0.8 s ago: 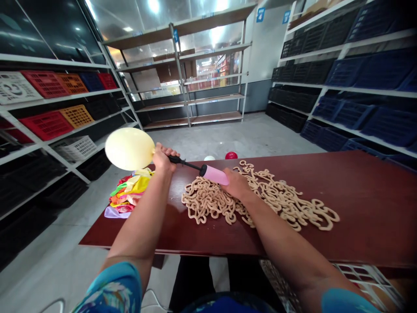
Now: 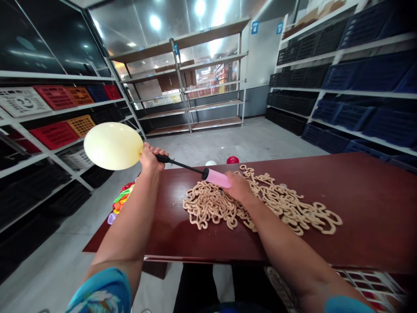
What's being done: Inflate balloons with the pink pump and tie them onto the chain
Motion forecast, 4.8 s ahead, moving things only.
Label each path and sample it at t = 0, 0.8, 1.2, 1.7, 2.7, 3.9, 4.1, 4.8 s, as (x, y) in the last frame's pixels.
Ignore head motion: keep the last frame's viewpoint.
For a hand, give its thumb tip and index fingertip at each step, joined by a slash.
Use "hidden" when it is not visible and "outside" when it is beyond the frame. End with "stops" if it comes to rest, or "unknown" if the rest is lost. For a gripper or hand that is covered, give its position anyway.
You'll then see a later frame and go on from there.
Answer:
pale yellow balloon: (113, 145) (123, 153) (128, 159) (130, 151) (123, 149) (96, 148) (119, 156) (102, 143)
left hand: (147, 141)/(149, 152) (156, 145)/(161, 157) (164, 149)/(171, 163) (167, 146)/(171, 159) (163, 145)/(166, 156) (145, 143)/(147, 153) (159, 147)/(163, 157) (151, 142)/(153, 152)

